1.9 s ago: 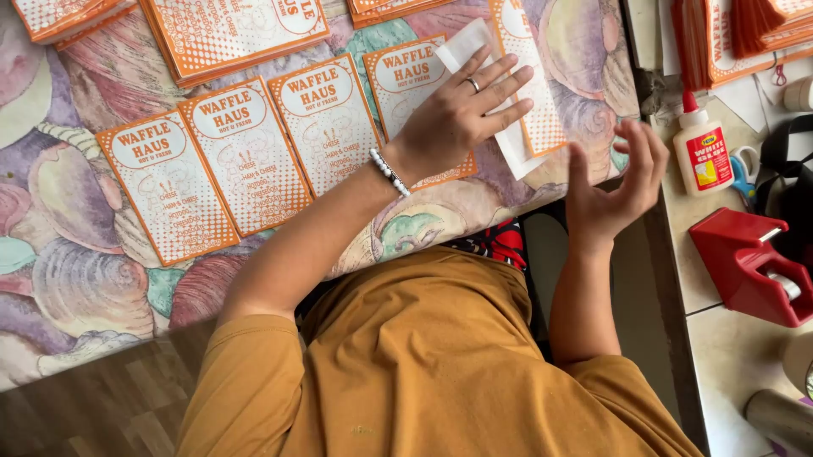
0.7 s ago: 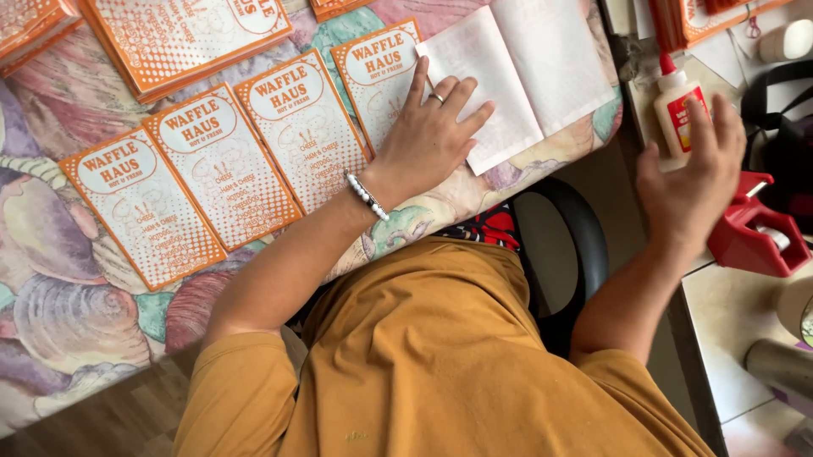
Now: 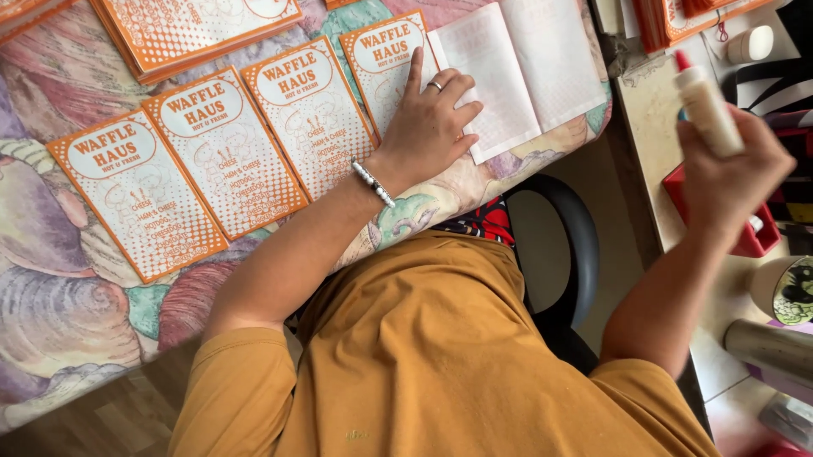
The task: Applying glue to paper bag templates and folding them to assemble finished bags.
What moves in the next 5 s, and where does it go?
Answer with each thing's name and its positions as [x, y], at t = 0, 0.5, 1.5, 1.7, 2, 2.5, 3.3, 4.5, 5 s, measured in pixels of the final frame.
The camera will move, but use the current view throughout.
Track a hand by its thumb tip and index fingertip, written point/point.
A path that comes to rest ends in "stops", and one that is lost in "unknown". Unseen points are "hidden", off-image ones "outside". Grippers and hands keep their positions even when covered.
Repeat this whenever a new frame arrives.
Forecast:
orange and white paper bag template: [521, 69] [524, 72] [522, 75] [522, 73] [521, 74] [525, 77] [528, 82] stops
white glue bottle with red tip: [708, 112] [656, 122] [527, 149] [545, 140] [532, 146] [546, 136] [546, 141] [581, 128] [620, 125]
right hand: [681, 121]/[711, 114] [726, 162]/[778, 180] [514, 138]/[541, 133] [536, 128]/[563, 125] [523, 137]/[562, 126] [535, 127]/[565, 129] [540, 131]/[575, 132] [576, 116]/[601, 122] [612, 114]/[667, 122]

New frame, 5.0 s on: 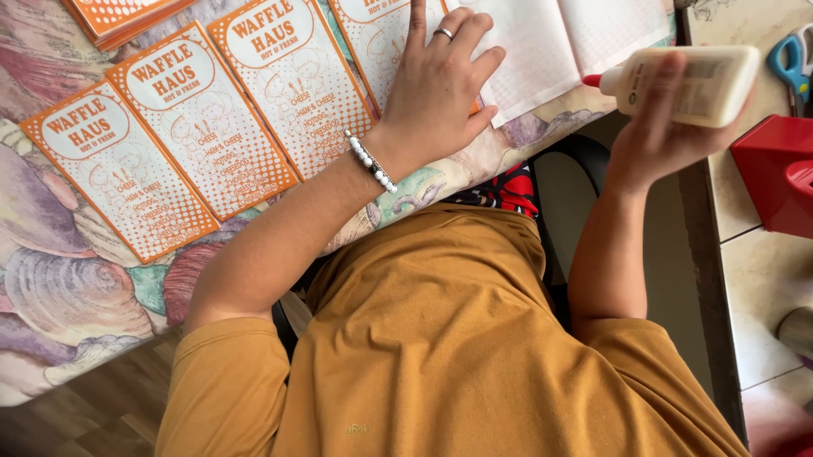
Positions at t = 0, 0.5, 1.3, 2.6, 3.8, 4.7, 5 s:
orange and white paper bag template: [567, 25] [563, 29] [554, 29] [521, 16] stops
white glue bottle with red tip: [681, 85] [784, 129] [759, 108] [560, 128] [627, 84] [696, 48] [608, 98]
left hand: [493, 106]/[493, 61] outside [493, 22]/[480, 15] [491, 120]/[492, 85] stops
right hand: [674, 61]/[750, 71] outside [767, 95]/outside [535, 115]/[572, 104] [612, 61]/[654, 58] [687, 21]/[744, 18] [596, 75]/[631, 74]

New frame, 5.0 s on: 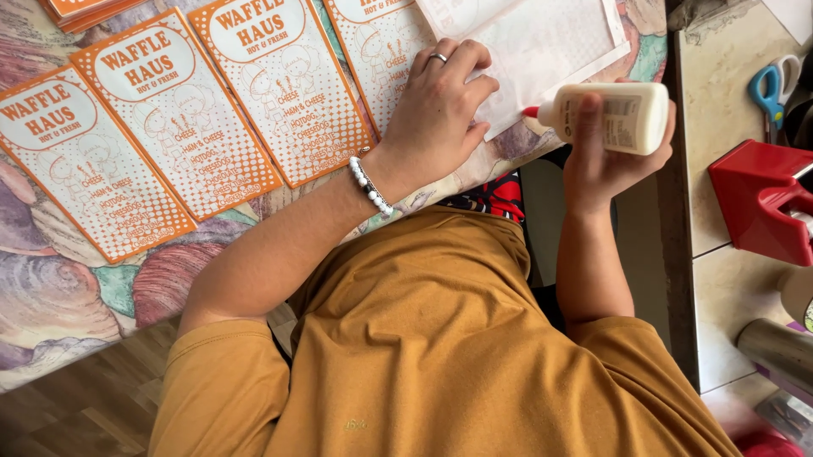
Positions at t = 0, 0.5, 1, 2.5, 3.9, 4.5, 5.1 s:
orange and white paper bag template: [523, 33] [521, 31] [519, 30] hidden [573, 120] [543, 165] [490, 105]
white glue bottle with red tip: [605, 117] [612, 119] [679, 85] [756, 83] outside stops
right hand: [595, 95]/[628, 95] [605, 93]/[640, 91] [679, 60]/[732, 60] [750, 80]/[805, 88] [627, 83]/outside [630, 120]/outside [594, 50]/[605, 50]

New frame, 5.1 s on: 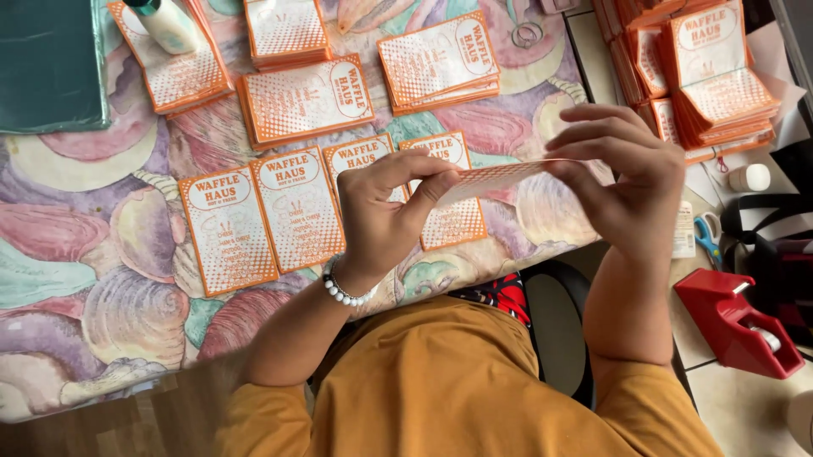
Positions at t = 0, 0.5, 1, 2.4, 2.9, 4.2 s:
orange and white paper bag template: [498, 179] [470, 192] [521, 185] [484, 184] [465, 178] [483, 186]
left hand: [454, 169]/[452, 169] [483, 187]/[467, 136] [440, 166]/[439, 160] [438, 171]/[437, 168] [412, 154]/[412, 152] [476, 165]/[466, 167]
right hand: [543, 160]/[550, 163] [496, 190]/[516, 122] [594, 182]/[650, 130] [552, 139]/[563, 149] [527, 147]/[568, 93] [488, 167]/[500, 144]

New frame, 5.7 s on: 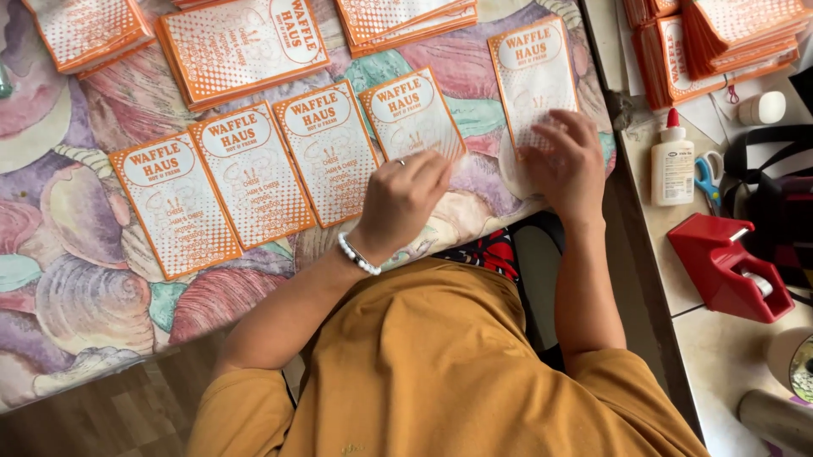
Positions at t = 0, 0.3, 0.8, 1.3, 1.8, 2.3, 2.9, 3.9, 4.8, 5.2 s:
white glue bottle with red tip: [672, 168] [672, 168] [672, 168] [672, 168] [667, 165] [783, 166] [504, 176] [469, 180] [455, 188] [477, 183]
orange and white paper bag template: [412, 124] [428, 120] [478, 92] [472, 100] stops
left hand: [450, 168]/[447, 166] [451, 163]/[461, 139] [437, 174]/[413, 149] [444, 168]/[451, 146] [452, 163]/[480, 141] [452, 159]/[480, 137] [447, 168]/[482, 130] [438, 178]/[474, 145] [434, 175]/[471, 150] [437, 178]/[472, 153]
right hand: [526, 147]/[535, 127] [466, 183]/[516, 128] [532, 133]/[540, 112] [553, 127]/[559, 109] [649, 182]/[695, 169] [762, 177]/[777, 174] [496, 169]/[534, 162] [463, 174]/[497, 165] [453, 181]/[486, 172] [472, 173]/[508, 169]

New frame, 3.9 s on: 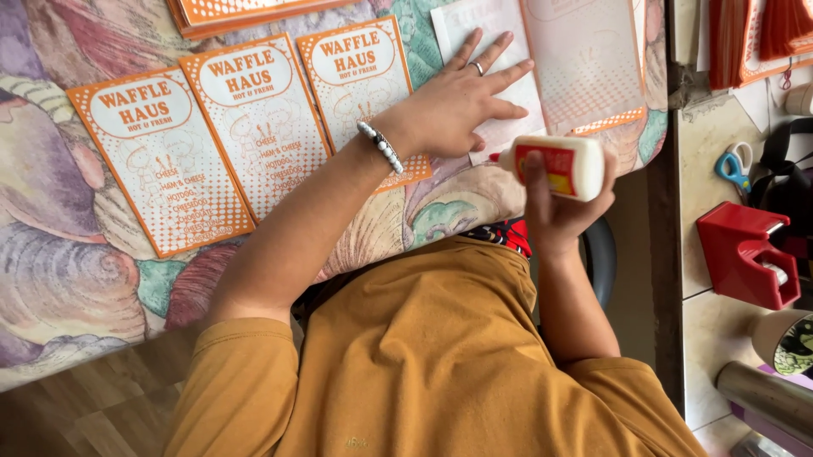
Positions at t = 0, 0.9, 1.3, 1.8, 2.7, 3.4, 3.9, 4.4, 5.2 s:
white glue bottle with red tip: [554, 165] [534, 172] [554, 167] [601, 153] [616, 147] [711, 177] [769, 212] [631, 187] [547, 178]
orange and white paper bag template: [533, 66] [534, 66] [535, 69] [535, 66] [533, 70] [519, 73] [538, 111] [519, 81] [504, 82]
left hand: [480, 149]/[526, 115] [477, 145]/[523, 120] [479, 149]/[524, 124] [475, 148]/[522, 124] [475, 148]/[522, 123] [484, 60]/[483, 16] [490, 55]/outside [454, 91]/[444, 21] [465, 165]/[477, 131]
right hand: [534, 153]/[573, 146] [517, 160]/[557, 153] [535, 151]/[576, 149] [578, 137]/[622, 140] [594, 130]/[632, 134] [703, 158]/[748, 161] [767, 203]/[795, 201] [603, 168]/[636, 176] [529, 165]/[572, 156]

